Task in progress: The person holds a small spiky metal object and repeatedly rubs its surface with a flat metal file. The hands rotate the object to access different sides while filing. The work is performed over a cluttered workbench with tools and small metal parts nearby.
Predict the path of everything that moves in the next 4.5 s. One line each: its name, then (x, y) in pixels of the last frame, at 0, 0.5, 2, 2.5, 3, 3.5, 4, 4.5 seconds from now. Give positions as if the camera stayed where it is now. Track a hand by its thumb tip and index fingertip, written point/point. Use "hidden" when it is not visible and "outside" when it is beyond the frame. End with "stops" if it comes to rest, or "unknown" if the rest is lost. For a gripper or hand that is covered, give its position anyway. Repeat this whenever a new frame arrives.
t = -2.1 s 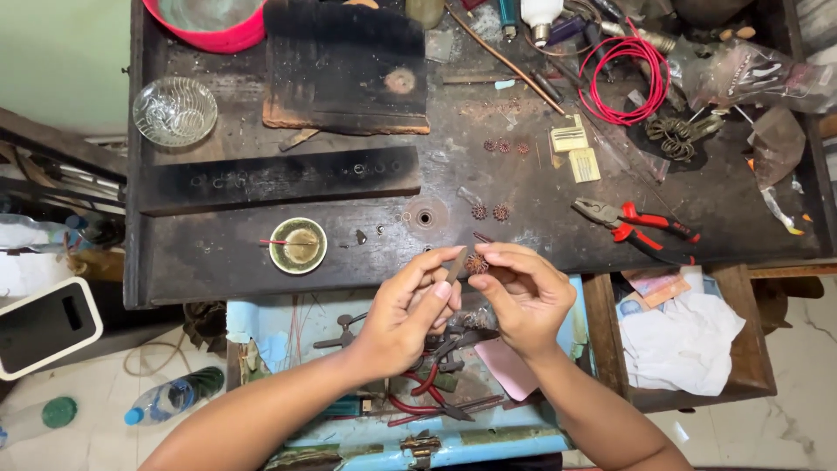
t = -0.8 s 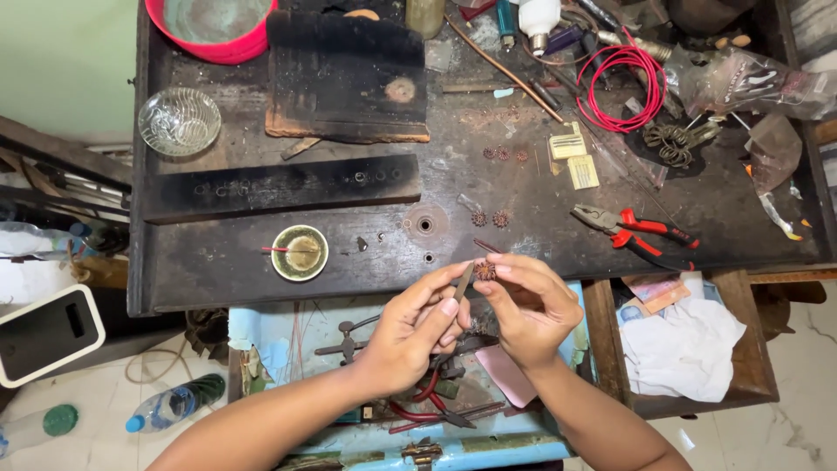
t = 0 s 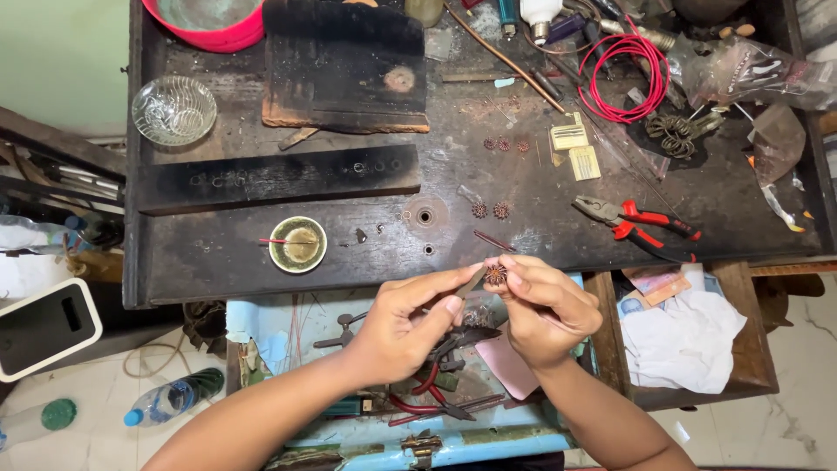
flat metal file: (451, 298) (434, 299) (434, 307) (429, 308) (443, 290) (460, 289) (449, 294) (441, 293)
left hand: (459, 304)/(478, 271) (441, 297)/(475, 280) (442, 304)/(480, 285) (438, 303)/(476, 284) (440, 293)/(472, 268) (453, 295)/(475, 262) (455, 293)/(481, 269) (442, 290)/(476, 269)
right hand: (498, 275)/(507, 286) (485, 282)/(500, 292) (491, 290)/(506, 296) (489, 289)/(502, 296) (492, 278)/(508, 273) stops

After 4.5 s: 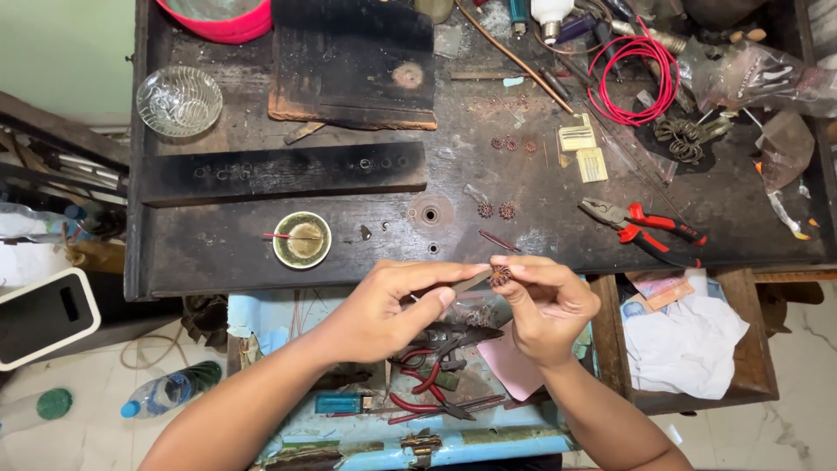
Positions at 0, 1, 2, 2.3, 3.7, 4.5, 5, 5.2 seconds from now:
spiky copper ornament: (500, 275) (506, 279) (501, 286) (499, 286) (506, 250) (497, 261) (486, 273) (484, 275)
flat metal file: (447, 292) (447, 299) (437, 306) (434, 306) (375, 300) stops
red-handled pliers with dark pointed jaws: (449, 345) (449, 345) (449, 345) (449, 345) (459, 343) (464, 311) stops
left hand: (449, 289)/(485, 268) (460, 294)/(496, 272) (440, 301)/(483, 284) (437, 301)/(483, 284) (457, 364)/(441, 349) (472, 309)/(480, 309) (475, 319)/(489, 319) (474, 320)/(489, 319)
right hand: (500, 282)/(514, 273) (503, 286)/(520, 284) (492, 285)/(509, 291) (491, 285)/(508, 291) (507, 262)/(533, 240) (505, 275)/(513, 264) (497, 285)/(507, 273) (495, 285)/(505, 274)

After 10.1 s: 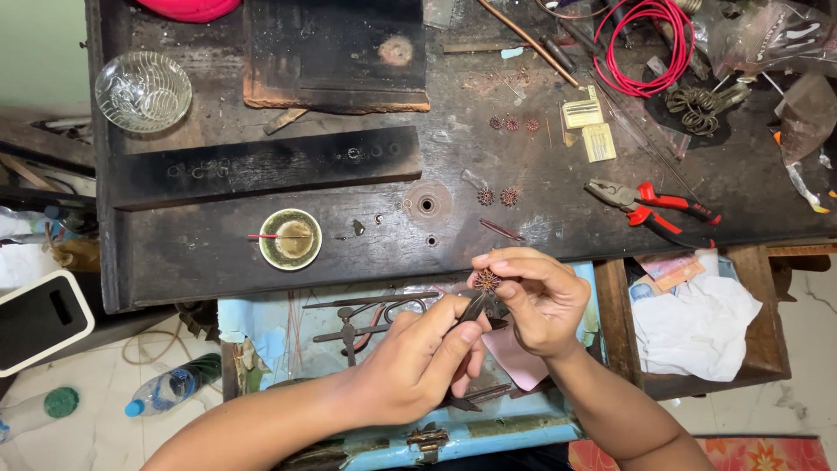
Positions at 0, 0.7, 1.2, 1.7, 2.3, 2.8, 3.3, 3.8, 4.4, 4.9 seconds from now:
left hand: (473, 330)/(486, 331) (473, 332)/(486, 331) (476, 335)/(485, 334) (472, 331)/(480, 333) (471, 328)/(478, 336) (470, 328)/(481, 330) (472, 329)/(483, 330) (471, 330)/(483, 329) (471, 329)/(478, 335) (471, 330)/(472, 341)

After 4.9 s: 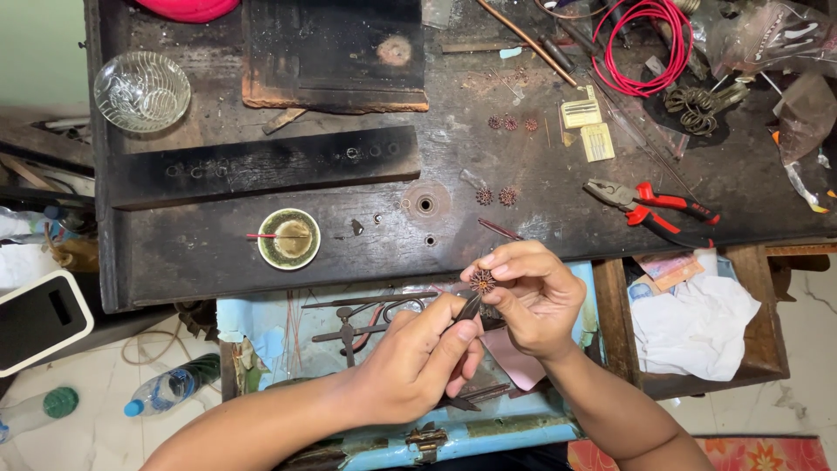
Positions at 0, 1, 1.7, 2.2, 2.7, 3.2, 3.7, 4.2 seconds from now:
right hand: (489, 292)/(499, 278) (489, 290)/(504, 283) (489, 286)/(509, 278) (489, 289)/(510, 280) (495, 285)/(484, 268) (494, 286)/(491, 272) (488, 289)/(495, 262) (488, 286)/(490, 267)

